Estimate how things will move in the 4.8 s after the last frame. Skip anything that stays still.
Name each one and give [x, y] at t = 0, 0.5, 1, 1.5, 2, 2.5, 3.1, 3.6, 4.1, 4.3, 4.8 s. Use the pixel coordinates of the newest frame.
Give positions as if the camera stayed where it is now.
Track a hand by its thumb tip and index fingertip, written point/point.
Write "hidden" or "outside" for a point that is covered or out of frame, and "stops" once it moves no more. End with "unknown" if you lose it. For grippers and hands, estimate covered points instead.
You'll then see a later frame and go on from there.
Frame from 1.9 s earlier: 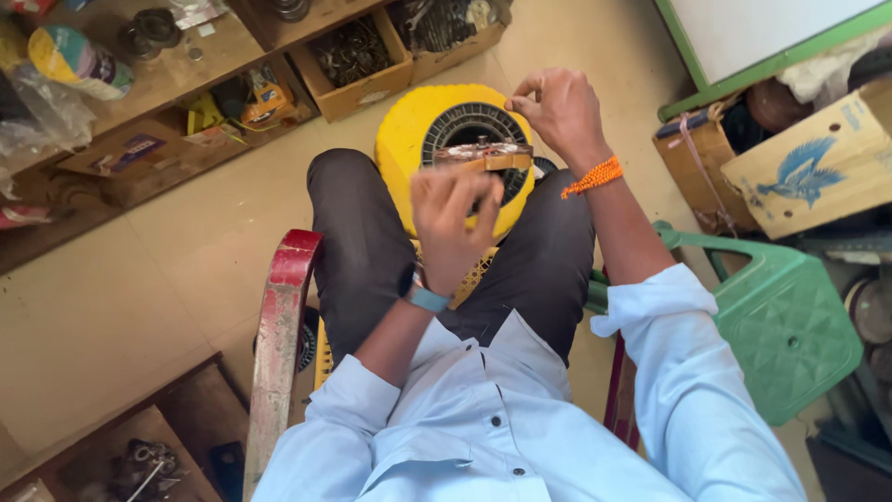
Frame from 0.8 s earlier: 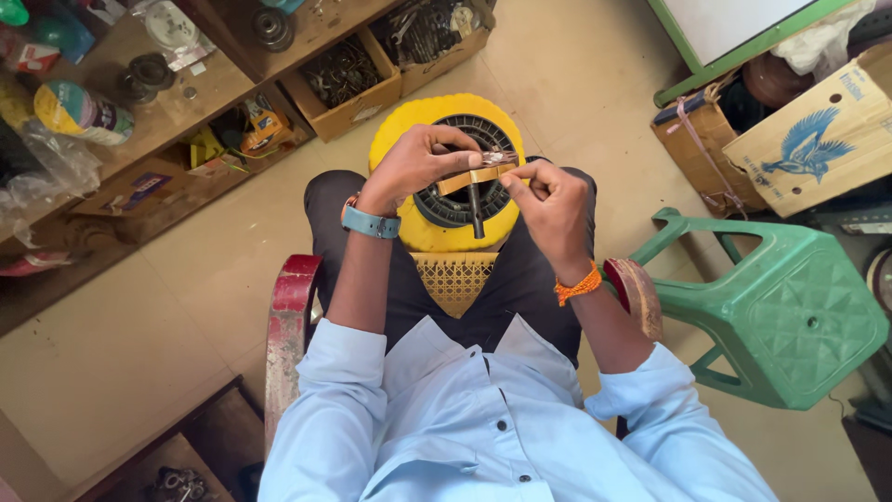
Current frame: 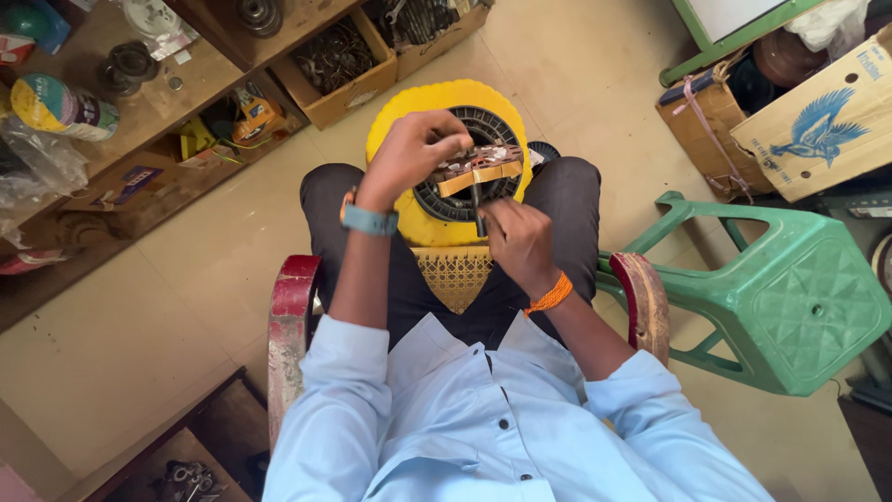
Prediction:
thin copper wire: [482, 208] [497, 235] [480, 118] [517, 103] [505, 193] [486, 230] [470, 119] [472, 94] [512, 89] [522, 150] [481, 205]
left hand: [469, 140]/[467, 137] [489, 228]/[486, 218] [480, 183]/[471, 183] [469, 158]/[478, 156] [469, 139]/[476, 151] [479, 228]/[488, 210] [476, 175]/[470, 172] [482, 175]/[475, 175] [463, 136]/[477, 138] [466, 138]/[474, 145] [434, 136]/[442, 144]
right hand: [485, 210]/[486, 212] [506, 244]/[503, 239] [481, 114]/[485, 107] [517, 100]/[526, 90] [509, 194]/[509, 187] [495, 239]/[491, 233] [468, 113]/[480, 107] [473, 89]/[486, 81] [510, 83]/[521, 77] [528, 148]/[536, 140] [487, 213]/[483, 204]

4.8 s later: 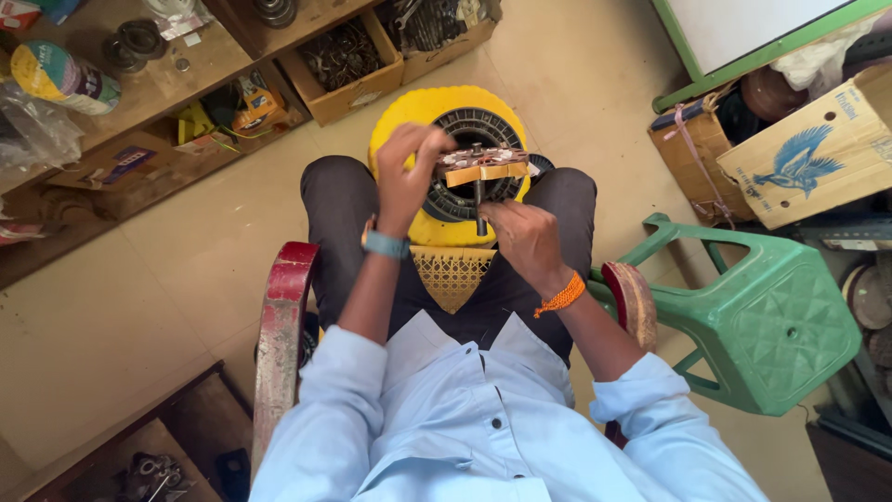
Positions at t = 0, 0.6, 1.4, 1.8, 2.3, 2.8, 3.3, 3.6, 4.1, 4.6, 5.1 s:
thin copper wire: [481, 208] [506, 154] [490, 122] [505, 111] [509, 190] [513, 189] [509, 189] [506, 190] [488, 188] [493, 213] [497, 134]
left hand: [441, 135]/[449, 144] [486, 190]/[482, 192] [445, 183]/[446, 172] [483, 177]/[483, 114] [480, 180]/[483, 149] [477, 179]/[488, 147] [477, 178]/[489, 147] [477, 178]/[489, 147] [474, 179]/[488, 146] [450, 213]/[460, 199] [473, 190]/[469, 189]
right hand: [487, 216]/[483, 207] [510, 154]/[519, 149] [491, 121]/[496, 114] [500, 106]/[505, 102] [512, 190]/[513, 183] [518, 188]/[522, 186] [513, 190]/[515, 182] [513, 193]/[511, 183] [513, 197]/[494, 186] [506, 227]/[492, 209] [501, 132]/[509, 130]

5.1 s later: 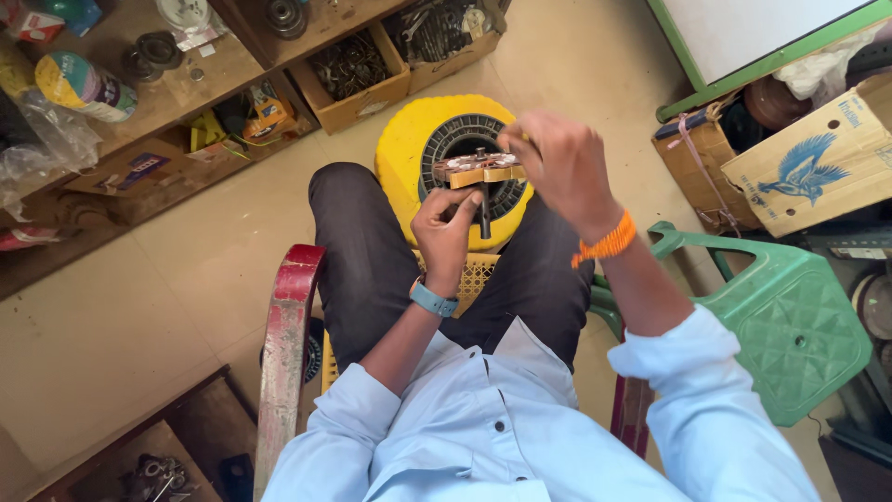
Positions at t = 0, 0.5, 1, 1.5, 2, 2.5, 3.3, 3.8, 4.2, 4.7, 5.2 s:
thin copper wire: [502, 141] [497, 115] [544, 142] [512, 188] [494, 220] [513, 172] [534, 122] [517, 205] [508, 199] [489, 232] [492, 144]
left hand: [478, 196]/[474, 195] [484, 187]/[475, 184] [475, 146]/[492, 158] [477, 142]/[488, 162] [438, 161]/[439, 158] [484, 206]/[480, 207] [481, 153]/[493, 155] [477, 138]/[493, 161] [485, 139]/[494, 160] [462, 228]/[485, 213] [487, 196]/[483, 198]
right hand: [505, 138]/[513, 136] [494, 113]/[503, 109] [553, 142]/[559, 137] [523, 194]/[518, 186] [508, 231]/[493, 218] [519, 175]/[521, 164] [535, 117]/[541, 113] [520, 202]/[524, 197] [517, 204]/[517, 197] [498, 246]/[491, 236] [499, 142]/[501, 135]

